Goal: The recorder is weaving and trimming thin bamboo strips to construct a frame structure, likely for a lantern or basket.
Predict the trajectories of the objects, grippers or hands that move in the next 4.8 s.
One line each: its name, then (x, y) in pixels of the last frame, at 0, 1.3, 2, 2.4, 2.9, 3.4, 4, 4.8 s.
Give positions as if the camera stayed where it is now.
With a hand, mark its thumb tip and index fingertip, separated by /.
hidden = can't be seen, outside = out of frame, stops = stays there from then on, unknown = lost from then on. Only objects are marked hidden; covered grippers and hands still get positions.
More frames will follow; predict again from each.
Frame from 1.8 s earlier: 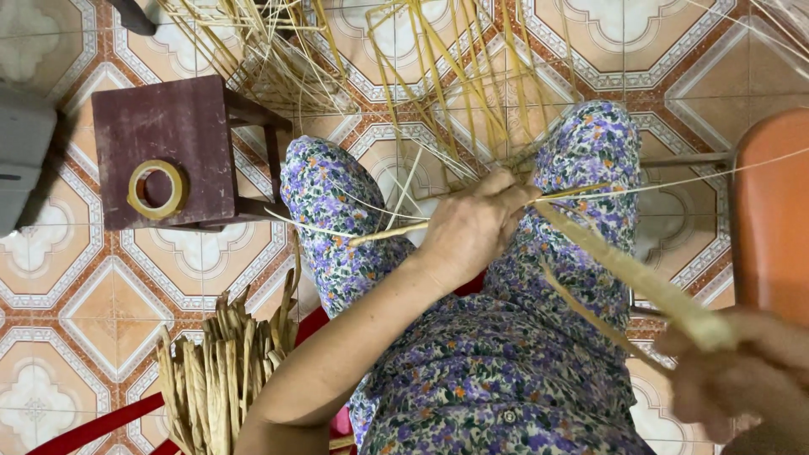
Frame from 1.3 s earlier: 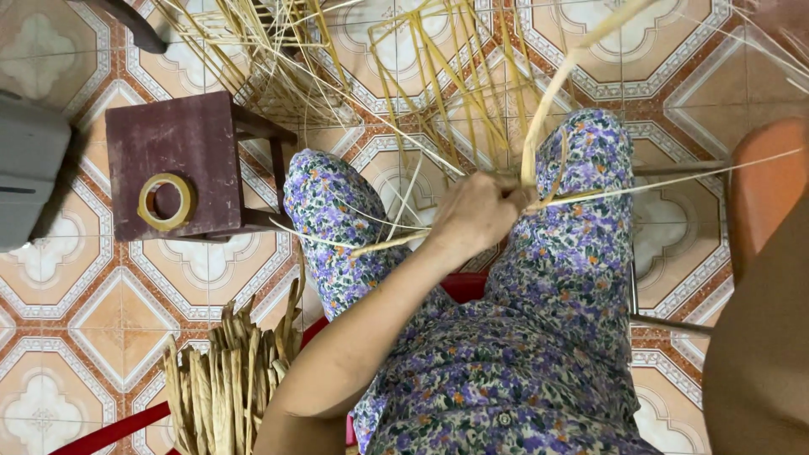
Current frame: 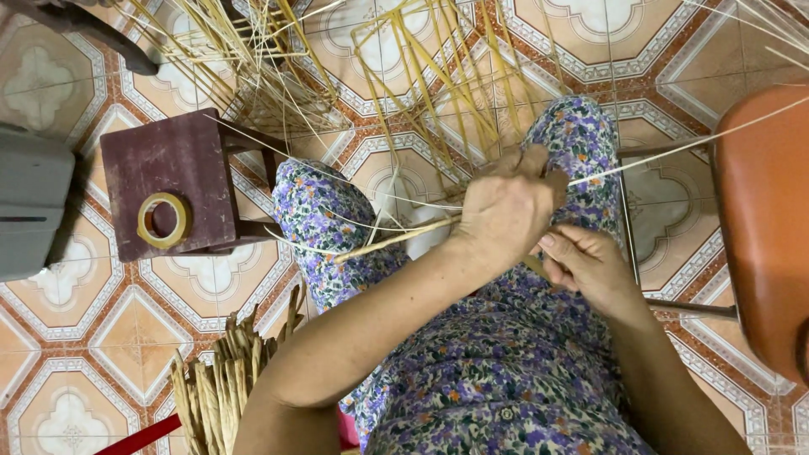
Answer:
flat tan weaving strip: (536, 263) (644, 199) (635, 95) (613, 38) (533, 129) (519, 211) (651, 75) (505, 221)
long thin white bamboo strip: (683, 148) (426, 83) (451, 89) (442, 86) (447, 83) (451, 80) (436, 134) (392, 87)
left hand: (534, 213)/(539, 192) (509, 176)/(509, 176) (516, 191)/(525, 193) (528, 186)/(526, 190) (520, 189)/(514, 182) (503, 166)/(505, 194) (531, 206)/(504, 203) (500, 186)/(504, 203)
right hand: (549, 239)/(532, 248) (691, 205)/(639, 215) (668, 101)/(612, 105) (728, 11)/(681, 6) (515, 208)/(549, 145) (539, 211)/(522, 220) (716, 79)/(634, 78) (522, 214)/(503, 212)

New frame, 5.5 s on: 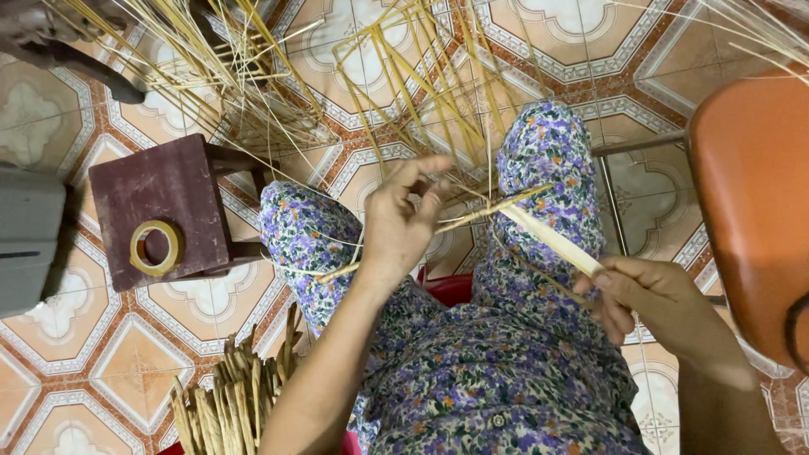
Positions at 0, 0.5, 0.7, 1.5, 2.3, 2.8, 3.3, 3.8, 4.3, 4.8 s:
yellow stick frame with thin white ribs: (442, 227) (437, 230) (433, 233) (423, 231) (424, 229) (431, 238) (438, 240) (434, 243) (421, 252) (418, 251)
flat tan weaving strip: (562, 246) (574, 244) (574, 244) (574, 244) (574, 244) (574, 244) (551, 252) (567, 251) (562, 184) (560, 189)
black scissors: hidden outside (805, 279) hidden (563, 255) (780, 251) outside stops
long thin white bamboo strip: (488, 126) (488, 126) (488, 126) (488, 126) (488, 126) (479, 66) hidden hidden hidden hidden
left hand: (446, 191)/(448, 164) (467, 217)/(469, 210) (456, 215)/(458, 207) (459, 203)/(457, 195) (433, 178)/(426, 167) (495, 194)/(514, 179) (501, 219)/(506, 209) (508, 216)/(507, 203) (495, 205)/(497, 213) (492, 201)/(489, 208)
right hand: (605, 276)/(579, 290) (735, 311)/(729, 292) (801, 310)/outside unknown

